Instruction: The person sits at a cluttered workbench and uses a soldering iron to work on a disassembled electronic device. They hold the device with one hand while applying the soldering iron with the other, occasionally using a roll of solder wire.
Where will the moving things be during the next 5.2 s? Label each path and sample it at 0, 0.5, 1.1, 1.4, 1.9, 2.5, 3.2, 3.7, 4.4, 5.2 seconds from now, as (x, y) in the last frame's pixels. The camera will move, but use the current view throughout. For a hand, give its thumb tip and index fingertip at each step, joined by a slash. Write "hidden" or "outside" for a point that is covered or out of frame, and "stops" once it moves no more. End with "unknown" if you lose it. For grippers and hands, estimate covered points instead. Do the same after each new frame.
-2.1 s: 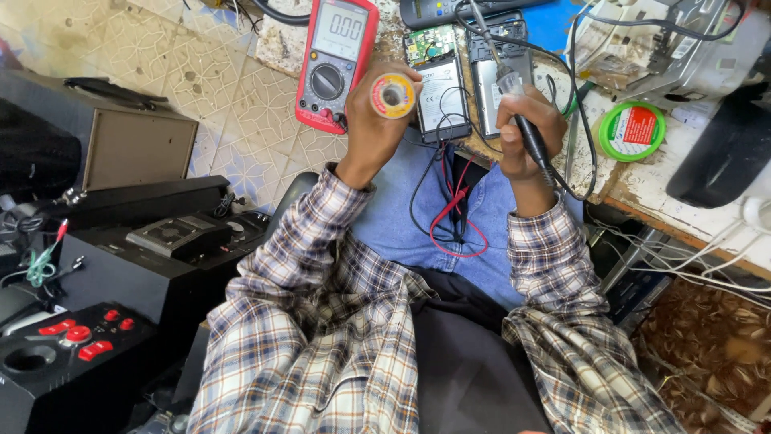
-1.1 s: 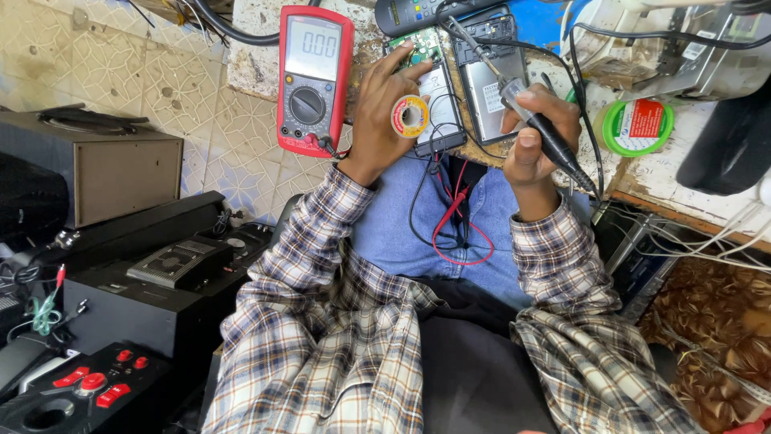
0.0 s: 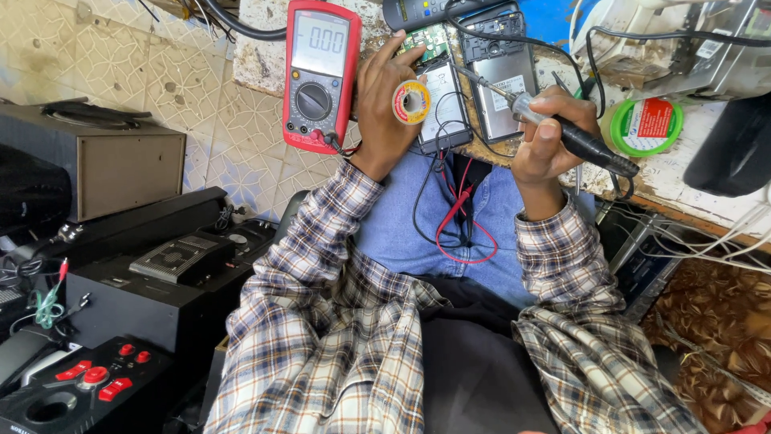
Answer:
black-handled soldering iron: (545, 119) (536, 111) (534, 102) (532, 100) (533, 100) (533, 101) (533, 100) (543, 109) (545, 101) (543, 95)
yellow solder wire spool: (411, 102) (409, 103) (409, 103) (409, 103) (411, 103) (410, 103) (405, 108) (401, 100) (395, 54) (411, 61)
left hand: (422, 79)/(416, 84) (421, 79)/(413, 87) (420, 81)/(413, 87) (419, 84)/(414, 87) (421, 81)/(413, 87) (421, 79)/(413, 88) (420, 80)/(411, 86) (424, 72)/(404, 67) (406, 56)/(411, 54) (417, 69)/(421, 62)
right hand: (550, 125)/(537, 107) (537, 114)/(524, 96) (532, 102)/(521, 87) (530, 101)/(519, 86) (530, 101)/(520, 86) (532, 100)/(520, 85) (531, 100)/(520, 85) (544, 109)/(535, 94) (553, 100)/(538, 84) (551, 96)/(534, 80)

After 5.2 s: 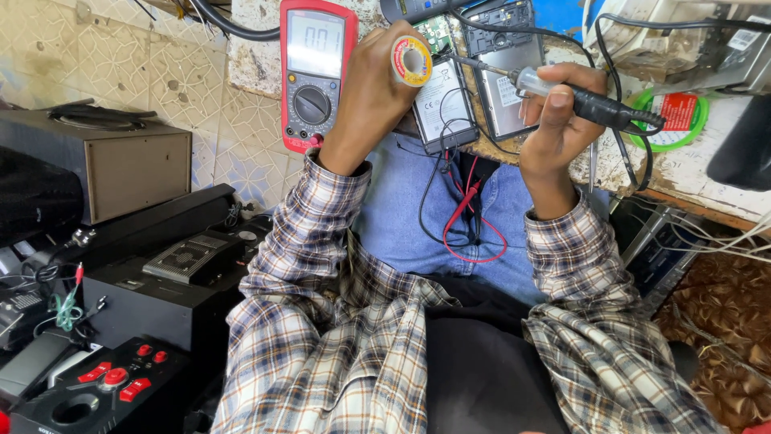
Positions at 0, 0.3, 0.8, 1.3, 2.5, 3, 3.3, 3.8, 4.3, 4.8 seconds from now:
yellow solder wire spool: (412, 60) (409, 63) (409, 65) (408, 66) (388, 22) (387, 18) (363, 47) stops
left hand: (418, 68)/(423, 61) (426, 62)/(423, 61) (423, 64)/(423, 62) (426, 60)/(422, 63) (403, 20)/outside (370, 51)/outside (400, 58)/(427, 56) (412, 60)/(422, 68) (407, 61)/(429, 58) (406, 61)/(429, 58)

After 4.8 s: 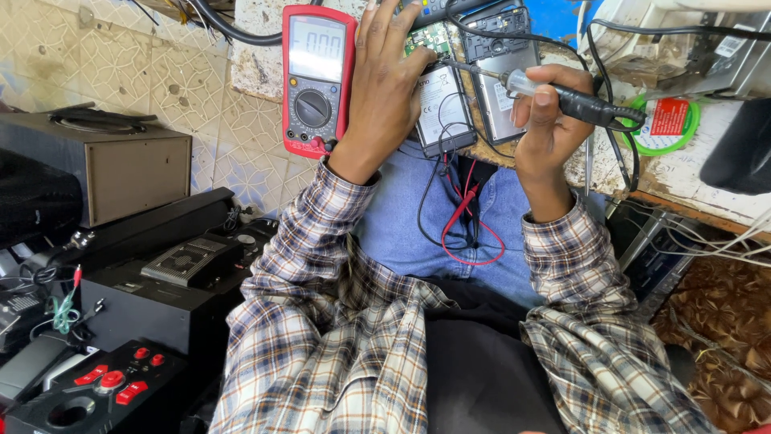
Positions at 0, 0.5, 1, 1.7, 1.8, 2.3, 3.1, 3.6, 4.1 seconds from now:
black-handled soldering iron: (542, 93) (547, 94) (542, 93) (557, 102) (559, 103) (562, 103) stops
thin black wire: (438, 108) (438, 108) (438, 108) (438, 108) (438, 108) (455, 93) (453, 110) (446, 122) (438, 133)
left hand: (405, 66)/(427, 62) (409, 60)/(426, 59) (406, 62)/(423, 56) (424, 83)/(434, 68) (429, 76)/(433, 67) (446, 100)/(434, 102) (438, 119)/(434, 108) (430, 105)/(431, 102) (429, 84)/(433, 62)
right hand: (546, 93)/(533, 78) (552, 94)/(538, 79) (545, 94)/(533, 79) (568, 104)/(551, 85) (569, 104)/(553, 85) stops

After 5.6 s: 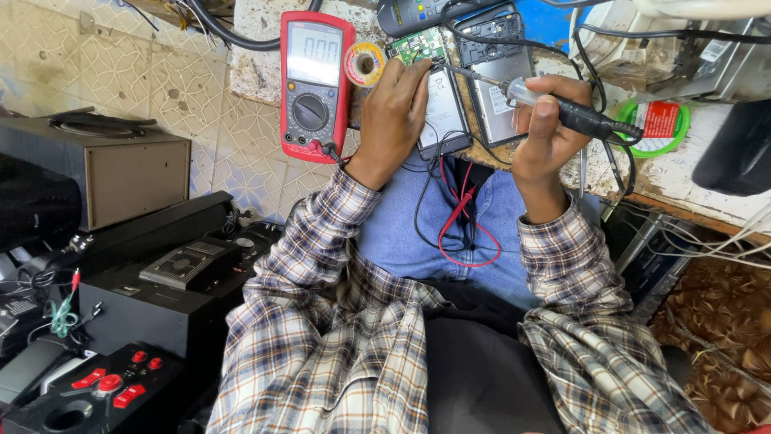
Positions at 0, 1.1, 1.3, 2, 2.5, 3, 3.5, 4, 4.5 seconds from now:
right hand: (548, 103)/(533, 87) (542, 96)/(531, 83) (545, 96)/(532, 83) (536, 86)/(530, 78) (551, 97)/(541, 84) (547, 103)/(541, 92) stops

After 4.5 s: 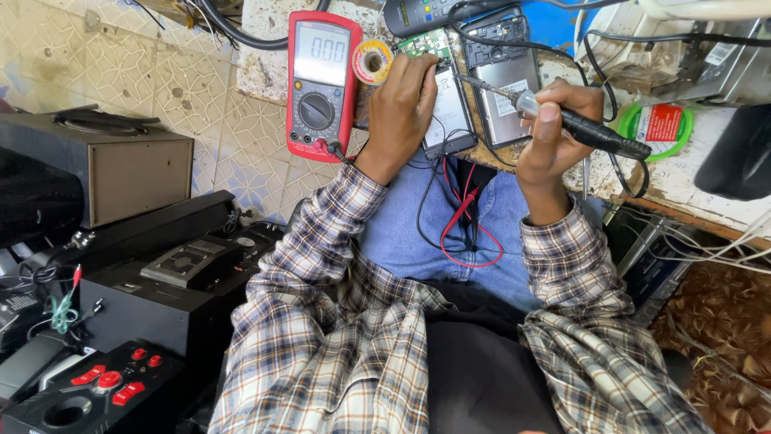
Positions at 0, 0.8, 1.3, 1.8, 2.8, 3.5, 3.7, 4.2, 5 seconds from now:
black-handled soldering iron: (551, 116) (559, 111) (559, 110) (553, 107) (543, 112) (541, 109) (540, 109) (541, 117) (548, 133)
right hand: (553, 109)/(547, 99) (563, 106)/(560, 92) (563, 106)/(559, 93) (547, 108)/(548, 85) (527, 106)/(529, 80) (528, 104)/(531, 78) (529, 105)/(530, 79) (527, 113)/(529, 85) (548, 145)/(542, 104)

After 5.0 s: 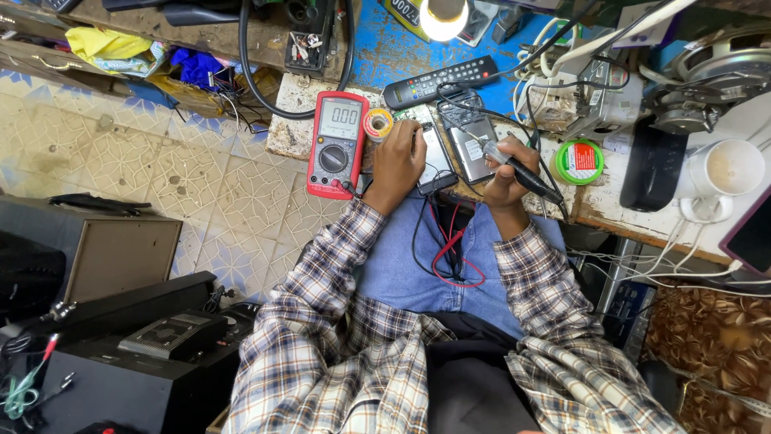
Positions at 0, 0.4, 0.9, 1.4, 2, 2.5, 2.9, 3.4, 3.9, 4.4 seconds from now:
black-handled soldering iron: (507, 163) (486, 156) (490, 159) (492, 154) stops
thin black wire: (432, 168) (428, 167) (432, 164) (437, 161) (439, 161) (429, 157) (420, 154) (418, 154) (424, 148) (424, 148)
left hand: (419, 131)/(421, 130) (418, 132)/(418, 130) (419, 130)/(419, 130) (423, 127)/(424, 125) (423, 125)/(425, 124) (421, 127)/(423, 127) (404, 137)/(411, 124) (407, 140)/(403, 134) (426, 144)/(405, 147) (406, 152)/(401, 158)
right hand: (509, 169)/(500, 146) (480, 164)/(480, 138) (481, 164)/(478, 139) (488, 162)/(483, 137) (492, 158)/(485, 133) (489, 166)/(488, 139) stops

